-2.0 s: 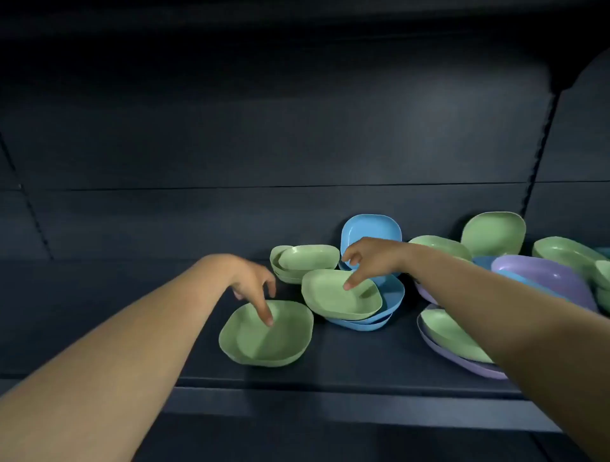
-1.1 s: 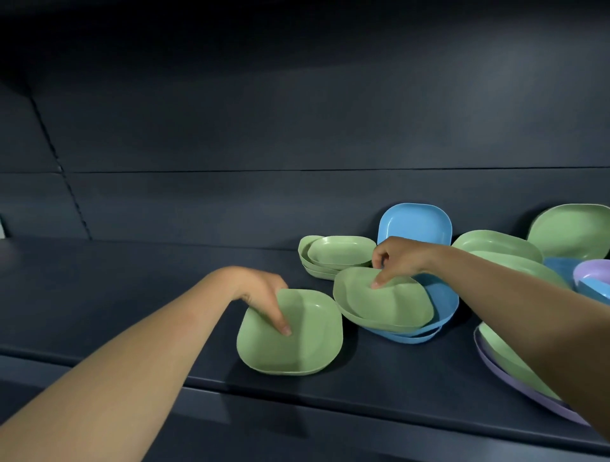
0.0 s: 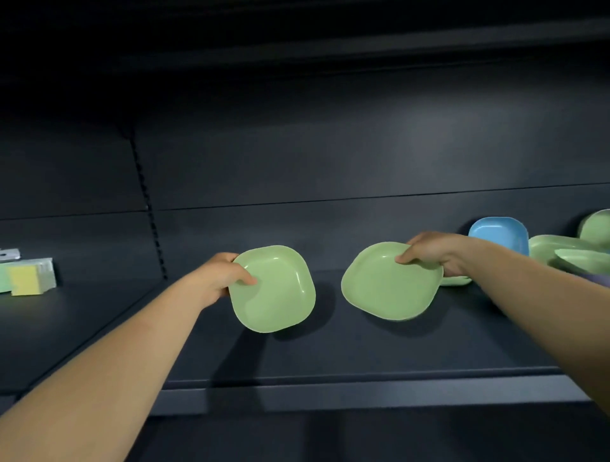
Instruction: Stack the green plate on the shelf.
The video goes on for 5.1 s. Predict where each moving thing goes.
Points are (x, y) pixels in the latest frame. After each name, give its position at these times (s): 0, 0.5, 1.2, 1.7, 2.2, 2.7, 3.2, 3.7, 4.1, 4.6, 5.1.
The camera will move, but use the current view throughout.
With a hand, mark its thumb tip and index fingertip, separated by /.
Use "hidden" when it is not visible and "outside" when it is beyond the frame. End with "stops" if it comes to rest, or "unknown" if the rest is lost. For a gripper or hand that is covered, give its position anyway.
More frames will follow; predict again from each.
green square plate: (273, 289) (205, 307) (152, 318) (135, 328) hidden hidden hidden hidden hidden hidden hidden
green square plate: (392, 281) (310, 281) (216, 293) (171, 306) (134, 323) stops
green square plate: (442, 261) (442, 261) (442, 261) (442, 261) (442, 261) (442, 261) (442, 261) (442, 261) (447, 262) (446, 263) (436, 248)
green square plate: (435, 270) (435, 270) (435, 270) (435, 270) (435, 270) (435, 270) (435, 270) (435, 270) (429, 276) (428, 272) (404, 250)
left hand: (254, 286)/(260, 270) (195, 297)/(193, 285) (142, 313)/(143, 304) (133, 295)/(142, 299) (135, 323)/(145, 301) (149, 310)/(160, 282) (320, 261)/(317, 240) (404, 248)/(392, 243) (415, 260)/(400, 263) (414, 255)/(414, 258) (390, 244)/(391, 245)
right hand: (398, 262)/(396, 266) (331, 265)/(329, 266) (248, 284)/(250, 284) (212, 302)/(211, 298) (183, 323)/(182, 314) (187, 302)/(216, 284) (381, 274)/(391, 249) (489, 252)/(491, 234) (471, 260)/(492, 262) (469, 267)/(485, 265) (460, 243)/(462, 243)

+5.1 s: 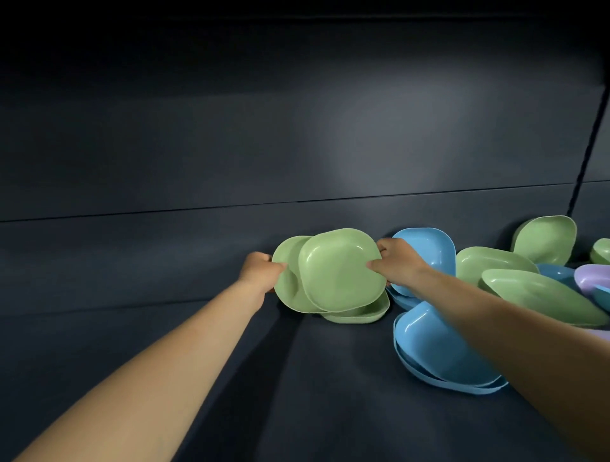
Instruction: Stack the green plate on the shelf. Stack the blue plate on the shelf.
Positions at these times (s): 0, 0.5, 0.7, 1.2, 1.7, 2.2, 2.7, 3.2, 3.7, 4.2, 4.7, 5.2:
green square plate: (342, 270) (233, 287) (164, 334) (145, 360) (152, 359) (56, 398) (58, 410) (39, 403) stops
green square plate: (295, 276) (116, 351) (26, 423) (4, 429) (9, 430) outside hidden hidden hidden hidden hidden hidden
green square plate: (358, 313) (358, 313) (358, 313) (358, 313) (358, 313) (358, 313) (358, 313) (358, 313) (358, 313) (351, 300) (350, 299) (301, 264)
blue square plate: (427, 251) (427, 251) (427, 251) (427, 251) (427, 251) (427, 251) (427, 251) (427, 251) (427, 251) (427, 251) (418, 262) (390, 229)
left hand: (282, 266)/(283, 268) (88, 334)/(90, 337) (10, 396)/(4, 390) outside outside outside outside (37, 352)/(48, 316) (283, 277)/(269, 267) (340, 291)/(307, 283) (337, 307)/(310, 301) (288, 277)/(273, 279)
right hand: (370, 264)/(374, 263) (260, 303)/(257, 289) (188, 357)/(180, 342) (157, 387)/(148, 378) (159, 383)/(155, 372) (88, 398)/(68, 402) (50, 442)/(84, 403) (123, 390)/(167, 349) (411, 283)/(415, 253) (443, 253)/(448, 219) (430, 253)/(434, 248) (407, 219)/(415, 219)

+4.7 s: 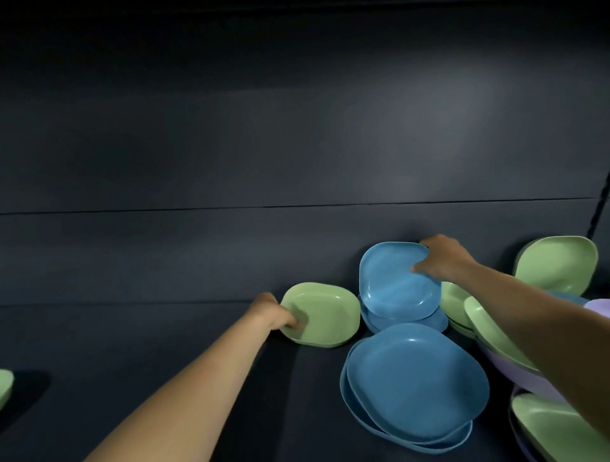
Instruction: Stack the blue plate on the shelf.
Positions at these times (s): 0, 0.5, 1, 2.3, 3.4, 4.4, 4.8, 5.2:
green square plate: (320, 314) (258, 275) (43, 296) outside outside stops
blue square plate: (399, 280) (360, 243) (184, 289) (49, 441) (7, 459) stops
blue square plate: (417, 382) (417, 382) (417, 382) (417, 382) (417, 382) (426, 380) (424, 355) (323, 320)
blue square plate: (405, 443) (405, 443) (405, 443) (405, 443) (405, 443) (408, 436) (346, 390) (213, 340)
left hand: (303, 323)/(279, 313) (243, 288)/(230, 288) (33, 302)/(6, 303) outside (308, 344)/(287, 294) (350, 396)/(350, 390) (288, 375)/(297, 371) (198, 349)/(197, 339)
right hand: (413, 270)/(420, 265) (381, 232)/(390, 232) (220, 273)/(234, 263) (88, 438)/(146, 402) (442, 344)/(442, 294) (430, 352)/(430, 333) (438, 307)/(419, 307) (354, 272)/(347, 275)

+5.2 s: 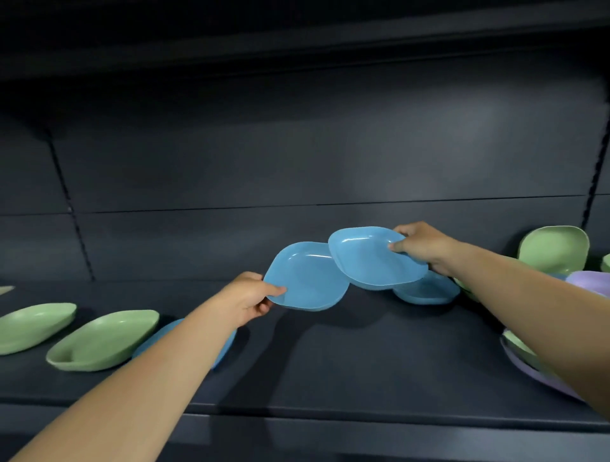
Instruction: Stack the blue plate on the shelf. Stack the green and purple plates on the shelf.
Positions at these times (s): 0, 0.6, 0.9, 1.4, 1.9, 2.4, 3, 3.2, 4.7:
blue square plate: (377, 257) (157, 327) (128, 346) (39, 370) (39, 370) hidden hidden hidden hidden
blue square plate: (306, 276) (122, 268) (118, 286) (133, 297) (128, 329) (139, 348) (185, 331) stops
blue square plate: (427, 290) (427, 290) (427, 290) (427, 290) (427, 290) (427, 290) (427, 290) (427, 290) (341, 251)
green square plate: (509, 292) (509, 292) (509, 292) (509, 292) (509, 292) (509, 292) (509, 292) (509, 292) (450, 236)
left hand: (284, 294)/(282, 288) (130, 282)/(125, 280) (132, 299)/(134, 296) (153, 303)/(160, 300) (159, 319)/(144, 318) (166, 345)/(172, 314) (306, 280)/(301, 259) (373, 281)/(359, 263) (329, 262)/(319, 258)
right hand: (389, 246)/(384, 248) (255, 317)/(246, 313) (234, 338)/(231, 330) (237, 278)/(239, 297) (230, 318)/(226, 316) (230, 345)/(225, 329) (365, 297)/(372, 278) (455, 282)/(453, 262) (447, 211)/(448, 216)

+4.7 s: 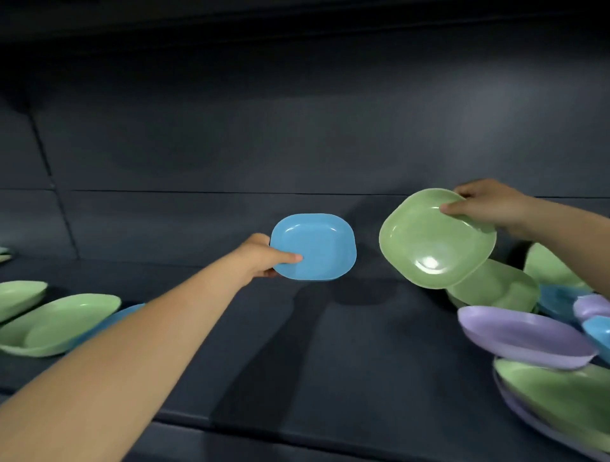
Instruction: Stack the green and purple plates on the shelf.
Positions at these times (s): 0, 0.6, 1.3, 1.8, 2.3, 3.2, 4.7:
blue square plate: (314, 247) (140, 322) (163, 339) stops
green square plate: (437, 238) (238, 246) (179, 270) (84, 307) (97, 317) (28, 300) hidden
left hand: (301, 258)/(292, 252) (114, 323)/(99, 314) (101, 264)/(112, 275) (64, 301)/(70, 297) (70, 310)/(78, 293) outside/(2, 279) (272, 259)/(283, 239)
right hand: (438, 209)/(440, 214) (253, 241)/(263, 237) (199, 261)/(203, 256) (90, 317)/(106, 303) (95, 326)/(131, 310) (31, 302)/(39, 292) (347, 285)/(356, 257)

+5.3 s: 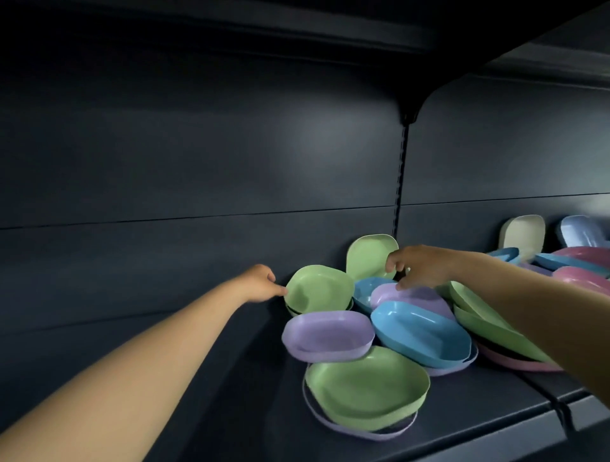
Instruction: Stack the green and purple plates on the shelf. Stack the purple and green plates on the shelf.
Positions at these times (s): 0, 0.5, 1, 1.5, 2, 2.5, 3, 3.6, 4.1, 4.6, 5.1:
green square plate: (319, 289) (317, 291) (315, 288) (305, 273) (251, 253) outside outside outside outside outside outside
purple square plate: (412, 298) (412, 299) (409, 285) (393, 266) (332, 253) (75, 314) outside outside outside outside outside
left hand: (287, 288)/(271, 283) (301, 293)/(290, 295) (286, 283)/(286, 279) (277, 266)/(278, 271) (216, 260)/(218, 262) outside outside outside outside outside outside
right hand: (397, 286)/(386, 272) (397, 294)/(390, 287) (399, 276)/(401, 278) (383, 243)/(384, 245) (335, 217)/(335, 220) (99, 279)/(106, 286) outside outside outside outside outside

